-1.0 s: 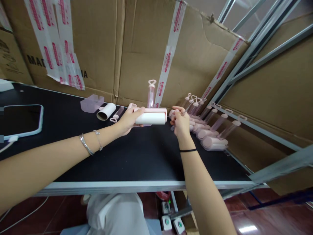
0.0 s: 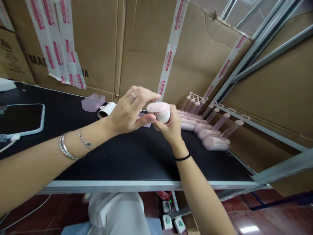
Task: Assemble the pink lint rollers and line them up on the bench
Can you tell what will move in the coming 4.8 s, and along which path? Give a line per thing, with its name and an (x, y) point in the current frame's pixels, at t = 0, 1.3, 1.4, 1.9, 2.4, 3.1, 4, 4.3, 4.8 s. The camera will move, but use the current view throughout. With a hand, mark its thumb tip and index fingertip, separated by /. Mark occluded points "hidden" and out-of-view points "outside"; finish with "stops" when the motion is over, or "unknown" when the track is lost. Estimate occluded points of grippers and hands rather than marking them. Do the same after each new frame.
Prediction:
pink lint roller frame with heart handle: (156, 108) (141, 119) (140, 124) (134, 136) stops
white adhesive roll: (163, 116) (150, 119) (156, 115) (156, 116) (151, 119) (138, 112) (137, 116) (136, 116) (130, 107)
small clear-handled screwdriver: (145, 112) (176, 138) (176, 138) hidden hidden (164, 129) (147, 120) (150, 117) (142, 121)
round pink end cap: hidden (150, 113) (157, 110) (154, 112) (147, 118) (143, 102) (143, 113) (144, 116) (163, 129)
left hand: (154, 120)/(159, 103) (148, 109)/(152, 109) (143, 104)/(149, 104) (152, 124)/(153, 107) (149, 125)/(145, 114) (144, 108)/(140, 98) (141, 124)/(143, 111) (141, 124)/(143, 112) (136, 106)/(135, 100)
right hand: (149, 121)/(160, 109) (140, 123)/(146, 112) (144, 119)/(150, 110) (150, 120)/(153, 113) (147, 123)/(148, 113) (165, 131)/(170, 127) (149, 123)/(146, 125) (152, 120)/(149, 123) (146, 124)/(139, 120)

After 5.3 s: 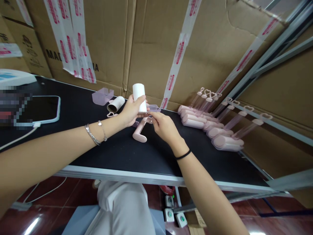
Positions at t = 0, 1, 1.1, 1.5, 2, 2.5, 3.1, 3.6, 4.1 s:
pink lint roller frame with heart handle: (140, 129) (140, 129) (140, 129) (140, 129) (145, 133) (152, 125) (154, 121) (144, 118) (145, 119)
white adhesive roll: (140, 98) (129, 92) (131, 93) (139, 99) (133, 106) (117, 112) stops
small clear-handled screwdriver: (149, 114) (154, 117) (158, 112) (158, 117) (156, 119) (166, 112) (172, 112) (162, 108) (149, 120)
round pink end cap: (142, 113) (120, 136) stops
left hand: (145, 96)/(143, 97) (136, 92)/(130, 91) (138, 94)/(133, 91) (145, 107)/(141, 98) (131, 114)/(129, 106) (149, 118)/(156, 118) (147, 117)/(153, 117) (149, 118)/(147, 117) (149, 121)/(148, 117)
right hand: (154, 119)/(146, 114) (156, 119)/(152, 116) (159, 117)/(155, 115) (158, 120)/(155, 117) (156, 122)/(152, 122) (164, 114)/(163, 117) (168, 110)/(168, 113) (162, 110)/(158, 113) (150, 122)/(150, 129)

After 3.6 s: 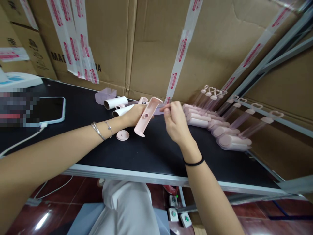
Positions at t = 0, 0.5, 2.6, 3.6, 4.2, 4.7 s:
pink lint roller frame with heart handle: (147, 117) (148, 118) hidden (145, 114) (143, 112) (143, 112)
small clear-handled screwdriver: (165, 107) (152, 119) hidden (151, 119) stops
right hand: (165, 109)/(161, 112) (153, 121)/(153, 129) (151, 126)/(150, 125) (154, 122)/(153, 125) (155, 123)/(155, 126) (156, 122)/(156, 125)

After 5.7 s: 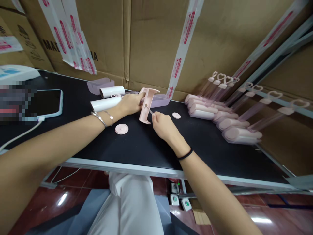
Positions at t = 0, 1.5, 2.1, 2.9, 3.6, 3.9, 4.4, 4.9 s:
pink lint roller frame with heart handle: (146, 106) (110, 102) (110, 102) (110, 102) (110, 102) (110, 102) hidden hidden
small clear-handled screwdriver: (151, 112) hidden (230, 93) (198, 87) (191, 85) (184, 92) (173, 103) (162, 113)
pink lint roller frame with heart handle: hidden (180, 96) (201, 100) (167, 99) (163, 82) (183, 85) (159, 104) (155, 101)
white adhesive roll: hidden (167, 98) (190, 103) (158, 101) (167, 92) (193, 94) (164, 111) (157, 113)
translucent purple roller cover: hidden (161, 93) (151, 109) (123, 104) stops
left hand: (143, 105)/(144, 98) (162, 93)/(166, 104) (148, 118)/(146, 107) (165, 106)/(161, 94) (156, 90)/(151, 89) (167, 107)/(159, 114) (162, 109)/(167, 99) (154, 102)/(159, 99)
right hand: (154, 115)/(153, 121) (187, 86)/(183, 80) (209, 99)/(207, 96) (179, 92)/(179, 89) (186, 84)/(181, 95) (181, 90)/(193, 85) (152, 124)/(160, 107) (147, 119)/(153, 105)

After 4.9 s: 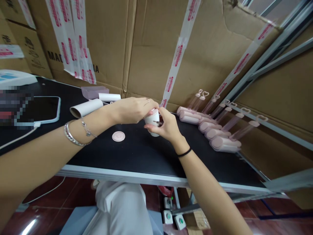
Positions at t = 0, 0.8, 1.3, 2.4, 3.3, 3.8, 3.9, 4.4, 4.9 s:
small clear-handled screwdriver: (157, 122) (171, 114) (157, 110) (158, 110) (147, 114) (174, 128) (175, 127) (153, 117) (154, 119)
pink lint roller frame with heart handle: (152, 112) (146, 123) (154, 136) stops
white adhesive roll: (153, 122) (165, 111) (146, 115) (136, 111) (142, 98) (143, 97) (143, 94) (146, 101) (148, 102)
round pink end cap: hidden (165, 109) (148, 102) (136, 98) (142, 125) stops
round pink end cap: hidden hidden hidden (137, 123) (144, 112) (144, 114) (144, 114) (145, 115) (146, 117)
left hand: (150, 112)/(155, 110) (153, 117)/(153, 113) (153, 111)/(151, 101) (141, 102)/(141, 96) (151, 107)/(150, 103) (152, 110)/(148, 103) (151, 108)/(146, 101) (152, 111)/(151, 107) (153, 119)/(152, 106)
right hand: (144, 127)/(150, 114) (158, 116)/(164, 104) (161, 111)/(155, 109) (160, 113)/(157, 112) (154, 117)/(148, 113) (150, 121)/(144, 120) (151, 121)/(145, 120) (156, 115)/(155, 120) (154, 120)/(152, 122)

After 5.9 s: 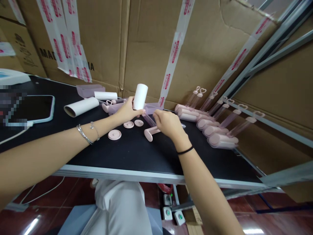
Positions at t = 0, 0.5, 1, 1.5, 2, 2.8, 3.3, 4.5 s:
small clear-handled screwdriver: (153, 115) (168, 123) (163, 121) (158, 118) (152, 115) (146, 116) (148, 119) (178, 133)
pink lint roller frame with heart handle: (153, 132) (157, 129) (157, 125) (140, 108) (140, 111) (142, 116) (142, 116) hidden
white adhesive roll: (140, 97) (141, 105) (109, 115) stops
left hand: (146, 113)/(140, 101) (143, 115)/(138, 104) (153, 124)/(146, 125) (147, 117)/(148, 111) unknown
right hand: (155, 116)/(154, 117) (163, 130)/(161, 125) (166, 114)/(164, 112) (157, 112)/(155, 116) (151, 117)/(150, 120) (149, 119)/(146, 124) (148, 124)/(146, 125) (149, 125)/(148, 126)

